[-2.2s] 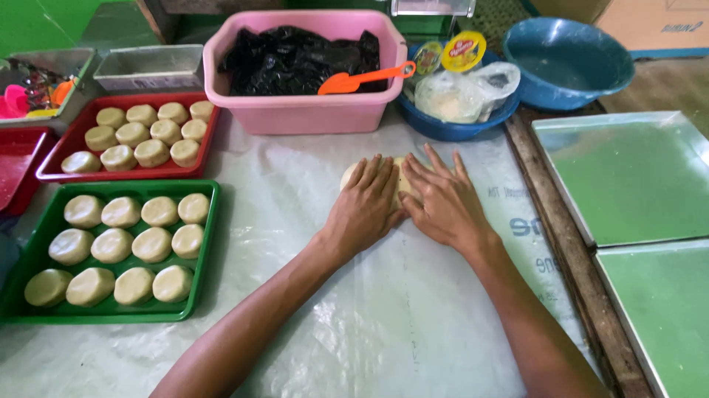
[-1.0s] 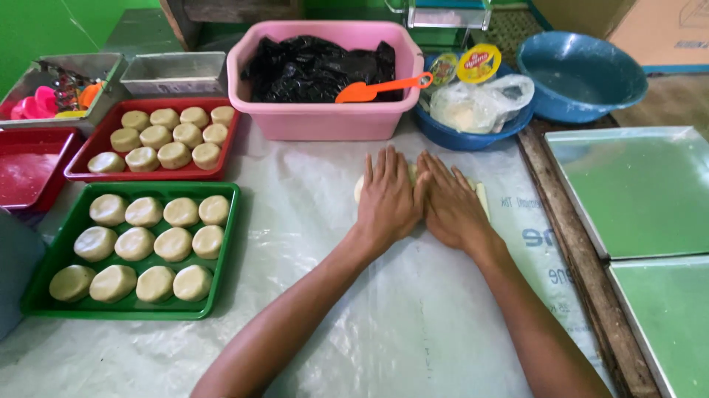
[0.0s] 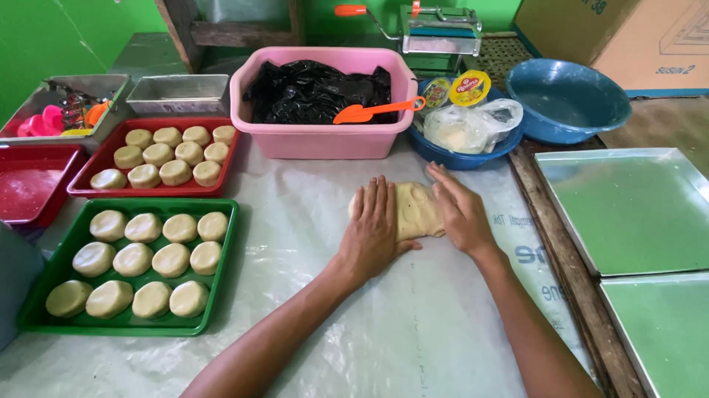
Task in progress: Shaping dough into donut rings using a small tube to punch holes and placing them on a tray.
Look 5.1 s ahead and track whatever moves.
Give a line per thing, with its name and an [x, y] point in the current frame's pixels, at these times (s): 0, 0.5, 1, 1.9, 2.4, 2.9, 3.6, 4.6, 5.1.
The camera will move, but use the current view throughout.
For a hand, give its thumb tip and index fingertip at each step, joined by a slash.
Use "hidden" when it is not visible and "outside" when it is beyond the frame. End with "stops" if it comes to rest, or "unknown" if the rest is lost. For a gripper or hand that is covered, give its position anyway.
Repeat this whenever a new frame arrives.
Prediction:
small round dough piece: [188, 298] [188, 298] [188, 298] [179, 313] [178, 320] [260, 223] [306, 243] [326, 253] [324, 242]
left hand: [423, 247]/[391, 185] [410, 246]/[388, 202] [334, 279]/[329, 280] [331, 260]/[331, 257] [331, 265]/[332, 260] [276, 214]/[290, 214] [306, 235]/[314, 240] [328, 264]/[330, 268] [322, 255]/[330, 255]
right hand: [437, 186]/[426, 168] [431, 198]/[427, 176] [251, 249]/[243, 235] [151, 332]/[178, 301] [167, 330]/[167, 305] [244, 230]/[242, 188] [288, 268]/[278, 227] [297, 280]/[287, 250] [298, 272]/[287, 229]

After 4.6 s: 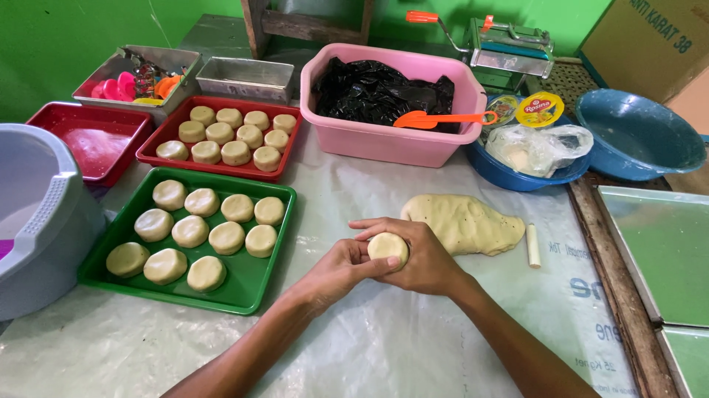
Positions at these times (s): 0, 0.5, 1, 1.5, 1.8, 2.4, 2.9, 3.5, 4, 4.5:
small round dough piece: [388, 250] [389, 238] [384, 248] [381, 257] [383, 248] [366, 238] [369, 243] [376, 249] [372, 252] [381, 264]
left hand: [397, 261]/[397, 264] [395, 251]/[399, 252] [390, 252]/[390, 240] [394, 259]/[386, 252] [398, 264]/[394, 249] [384, 239]/[384, 236] [377, 246]/[362, 217] [385, 260]/[363, 212] [379, 264]/[360, 212] [371, 251]/[358, 227]
right hand: [365, 271]/[359, 240] [369, 263]/[365, 219] [359, 262]/[364, 239] [359, 272]/[363, 251] [362, 265]/[363, 232] [371, 265]/[360, 212] [370, 265]/[360, 221] [376, 264]/[360, 231] [373, 266]/[358, 241] [388, 262]/[389, 232]

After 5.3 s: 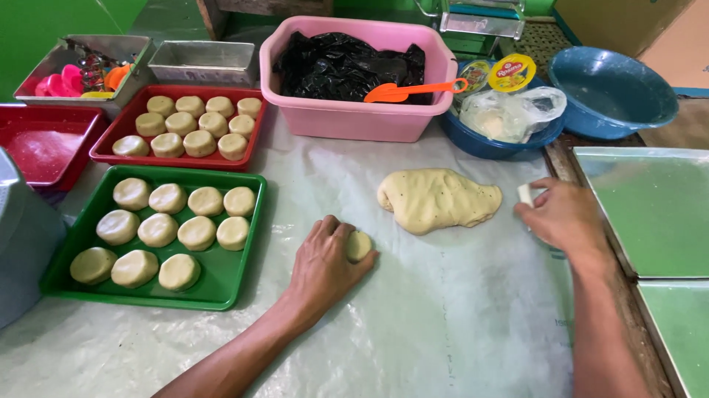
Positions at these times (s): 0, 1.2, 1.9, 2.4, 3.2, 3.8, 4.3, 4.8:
small white tube: [526, 197] [350, 232] [343, 239] [340, 240] [334, 246] [335, 245] [341, 243] [347, 242]
left hand: [371, 254]/[351, 233] [365, 268]/[350, 237] [348, 279]/[339, 231] [351, 276]/[343, 237] [336, 276]/[334, 239] [363, 269]/[340, 244] [368, 267]/[344, 246] [366, 267]/[348, 240]
right hand: [523, 211]/[534, 189] [357, 239]/[344, 219] [354, 230]/[339, 226] [349, 231]/[344, 233] [343, 235]/[338, 235] [339, 237]/[335, 236] [340, 237]/[342, 235] [349, 237]/[348, 231]

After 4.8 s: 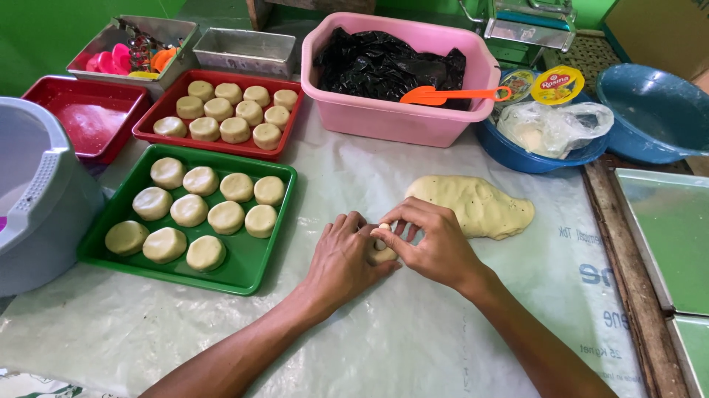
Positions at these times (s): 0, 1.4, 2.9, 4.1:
small white tube: [382, 235] [385, 239] [384, 234] [415, 279]
left hand: [392, 265]/[376, 236] [396, 267]/[378, 236] [395, 269]/[378, 229] [370, 237]/[365, 245]
right hand: [382, 231]/[381, 226] [390, 240]/[388, 239] [378, 241]/[390, 237] [405, 244]/[403, 238]

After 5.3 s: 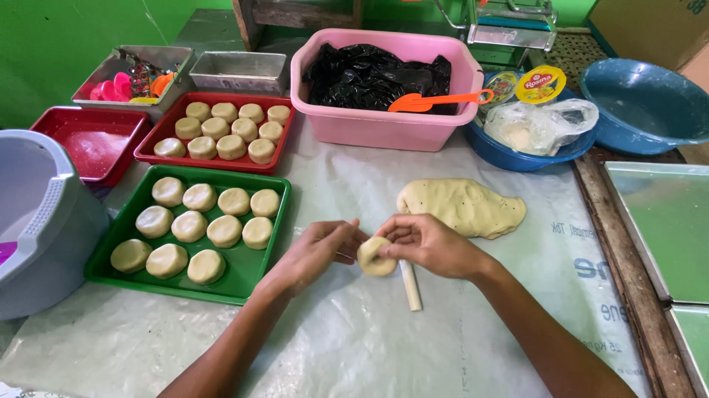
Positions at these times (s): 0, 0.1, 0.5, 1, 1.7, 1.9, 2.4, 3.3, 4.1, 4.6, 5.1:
small round dough piece: [377, 256] [380, 238] [437, 182] [560, 170] [671, 175] [651, 177] [639, 179] [630, 187] stops
left hand: [356, 222]/[367, 244] [357, 213]/[369, 234] [438, 185]/[428, 172] [587, 183]/[559, 163] [680, 163]/[683, 155] [685, 191]/[692, 182] [668, 209]/[667, 200] outside [658, 371]/[673, 367] [445, 318]/[455, 299] [377, 274]/[364, 269]
right hand: [381, 254]/[373, 243] [388, 229]/[381, 220] [455, 170]/[443, 160] [602, 145]/[592, 146] outside/[707, 151] [683, 158]/[681, 156] [673, 165]/[671, 162] outside/[699, 172] [615, 176]/[614, 169] [399, 237]/[398, 229] [237, 247]/[239, 239]

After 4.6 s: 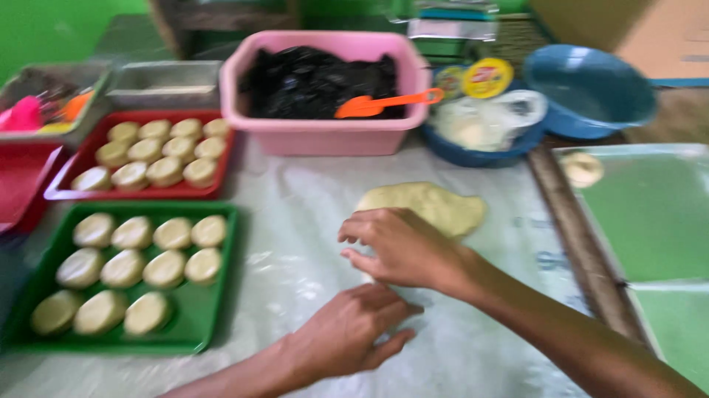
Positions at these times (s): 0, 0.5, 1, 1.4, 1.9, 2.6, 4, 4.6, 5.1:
small round dough piece: [203, 265] [203, 265] [198, 262] [204, 262] [204, 263] [198, 245] [323, 260] [321, 252] [313, 252]
left hand: [403, 336]/[413, 313] [334, 290]/[323, 283] [266, 287]/[278, 259] [274, 278]/[284, 255] [290, 288]/[295, 266] [303, 269]/[302, 275] [316, 288]/[312, 273] [314, 276]/[309, 263] [311, 284]/[299, 269]
right hand: [350, 254]/[349, 244] [169, 285]/[172, 274] [138, 295]/[133, 276] [151, 295]/[150, 267] [157, 289]/[161, 261] [120, 285]/[111, 247] [279, 293]/[252, 250] [272, 284]/[264, 259] [330, 291]/[317, 249]

